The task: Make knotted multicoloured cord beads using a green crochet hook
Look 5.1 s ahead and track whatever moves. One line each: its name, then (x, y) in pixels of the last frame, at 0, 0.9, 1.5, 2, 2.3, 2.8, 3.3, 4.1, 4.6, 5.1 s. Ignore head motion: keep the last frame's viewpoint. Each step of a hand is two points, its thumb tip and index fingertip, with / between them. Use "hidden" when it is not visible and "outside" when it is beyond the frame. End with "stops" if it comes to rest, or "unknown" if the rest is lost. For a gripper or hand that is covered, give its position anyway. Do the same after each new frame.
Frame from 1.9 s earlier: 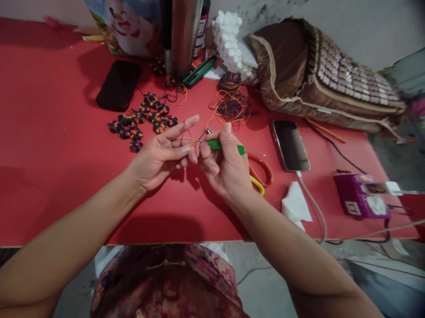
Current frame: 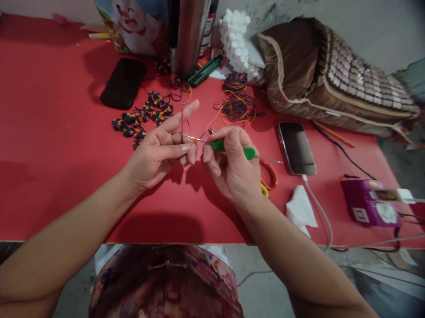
green crochet hook: (233, 149) (228, 150) (226, 151) (229, 157) (230, 159) (232, 160) (232, 159) (221, 170) (219, 175) (218, 174)
left hand: (199, 145)/(204, 106) (195, 146)/(203, 116) (194, 145)/(205, 110) (194, 148)/(208, 112) (193, 148)/(202, 116) (196, 144)/(203, 117) (195, 144)/(203, 113) (199, 147)/(203, 108) (198, 146)/(204, 106) (193, 146)/(202, 111)
right hand: (239, 114)/(212, 140) (220, 124)/(205, 144) (217, 129)/(202, 139) (203, 144)/(197, 136) (201, 145)/(192, 138) (202, 146)/(192, 143) (205, 150)/(193, 142) (196, 155)/(184, 145) (193, 157)/(180, 150) (192, 162)/(180, 150)

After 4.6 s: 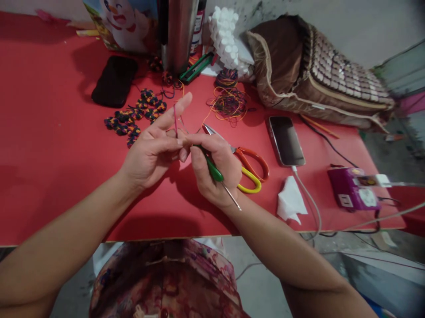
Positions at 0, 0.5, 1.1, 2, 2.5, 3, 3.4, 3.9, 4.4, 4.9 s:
green crochet hook: (212, 167) (211, 166) (216, 159) (219, 158) (220, 158) (222, 156) (219, 153) (220, 146) (230, 143) (220, 154)
multicoloured cord piece being knotted: (185, 141) (183, 140) (181, 134) (173, 130) (166, 135) (165, 136) (180, 141) (185, 143) (188, 148) (190, 149)
left hand: (191, 139)/(196, 100) (187, 140)/(194, 105) (178, 134)/(191, 98) (167, 129)/(184, 98) (161, 125)/(188, 109) (155, 131)/(191, 112) (179, 146)/(202, 117) (185, 148)/(206, 116) (187, 150)/(208, 121) (190, 155)/(212, 122)
right hand: (187, 151)/(174, 144) (187, 156)/(174, 144) (195, 151)/(191, 136) (194, 151)/(191, 136) (195, 153)/(189, 140) (199, 151)/(192, 140) (199, 143)/(191, 140) (207, 131)/(197, 135) (198, 137)/(199, 141) (190, 149)/(184, 144)

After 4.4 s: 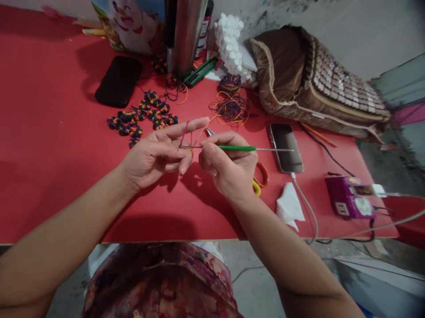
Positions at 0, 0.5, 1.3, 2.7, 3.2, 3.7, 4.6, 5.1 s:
green crochet hook: (234, 148) (223, 159) (221, 153) (227, 150) (231, 151) (234, 148) (211, 168) (207, 164)
multicoloured cord piece being knotted: (191, 151) (194, 152) (190, 146) (192, 144) (191, 142) (190, 148) (190, 137) (190, 140)
left hand: (190, 154)/(212, 126) (193, 159)/(216, 127) (193, 149)/(205, 127) (194, 148)/(205, 127) (195, 147)/(202, 118) (192, 151)/(208, 122) (194, 138)/(196, 110) (193, 142)/(198, 113)
right hand: (202, 142)/(202, 145) (193, 152)/(187, 147) (190, 145)/(194, 145) (194, 141)/(197, 140) (206, 135)/(199, 138) (218, 130)/(216, 147) (194, 153)/(185, 147) (193, 152)/(184, 147)

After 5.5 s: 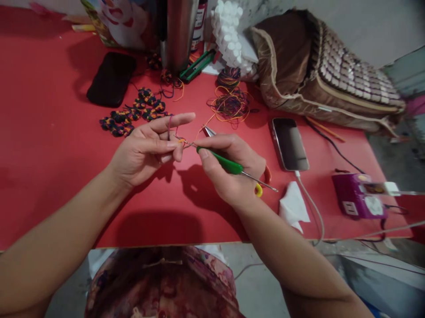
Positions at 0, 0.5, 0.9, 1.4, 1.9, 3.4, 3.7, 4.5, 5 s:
green crochet hook: (221, 161) (232, 151) (229, 151) (223, 141) (218, 149) (215, 151) (220, 145) (208, 165) (207, 168)
multicoloured cord piece being knotted: (183, 143) (181, 154) (181, 157) (184, 136) (181, 141) (178, 148) (181, 138) (185, 139) (187, 141)
left hand: (180, 146)/(194, 120) (178, 152)/(202, 132) (180, 155)/(204, 133) (189, 140)/(197, 103) (181, 141)/(195, 115) (175, 140)/(188, 112) (178, 139)/(191, 108) (182, 139)/(190, 103) (185, 142)/(196, 105)
right hand: (201, 148)/(190, 150) (206, 147)/(206, 146) (206, 145)/(208, 149) (209, 127)/(204, 131) (196, 140)/(195, 136) (201, 143)/(194, 143) (203, 132)/(200, 135) (190, 149)/(177, 153) (184, 150)/(175, 155)

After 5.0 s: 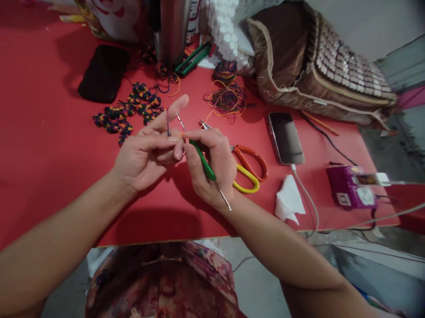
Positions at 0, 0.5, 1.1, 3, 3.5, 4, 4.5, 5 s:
green crochet hook: (205, 163) (213, 156) (214, 156) (220, 156) (214, 149) stops
multicoloured cord piece being knotted: (183, 136) (174, 130) (167, 129) (156, 145) (176, 144) (179, 143) (183, 142) (184, 141)
left hand: (182, 137)/(192, 99) (166, 130)/(183, 98) (155, 127)/(177, 96) (143, 134)/(179, 125) (169, 149)/(195, 132) (169, 148)/(198, 119) (178, 149)/(198, 114) (172, 136)/(191, 112)
right hand: (180, 144)/(172, 150) (188, 141)/(189, 135) (187, 147)/(190, 135) (192, 155)/(186, 151) (193, 144)/(187, 139) (187, 141)/(186, 135) (180, 145)/(186, 136) (181, 144)/(188, 137)

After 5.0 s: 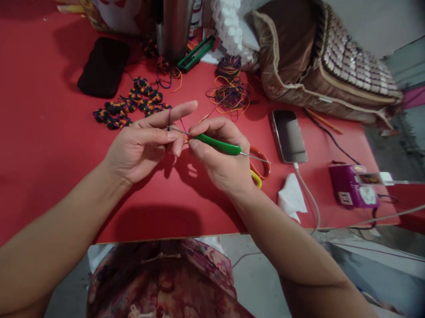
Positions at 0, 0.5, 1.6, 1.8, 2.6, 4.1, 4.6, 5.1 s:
green crochet hook: (218, 145) (222, 142) (228, 156) (205, 162) (232, 147) (222, 135) (222, 142) (215, 160)
multicoloured cord piece being knotted: (187, 138) (185, 138) (182, 133) (183, 131) (179, 133) (181, 127) (185, 129) (185, 130)
left hand: (174, 133)/(195, 108) (178, 134)/(197, 106) (182, 131)/(194, 109) (181, 129)/(190, 105) (175, 132)/(193, 113) (177, 134)/(189, 106) (184, 131)/(191, 105) (174, 130)/(187, 102)
right hand: (185, 141)/(191, 134) (194, 141)/(194, 133) (198, 143)/(192, 146) (188, 147)/(175, 140) (200, 132)/(198, 137) (201, 119)/(202, 126) (196, 124)/(197, 128) (194, 142)/(186, 136)

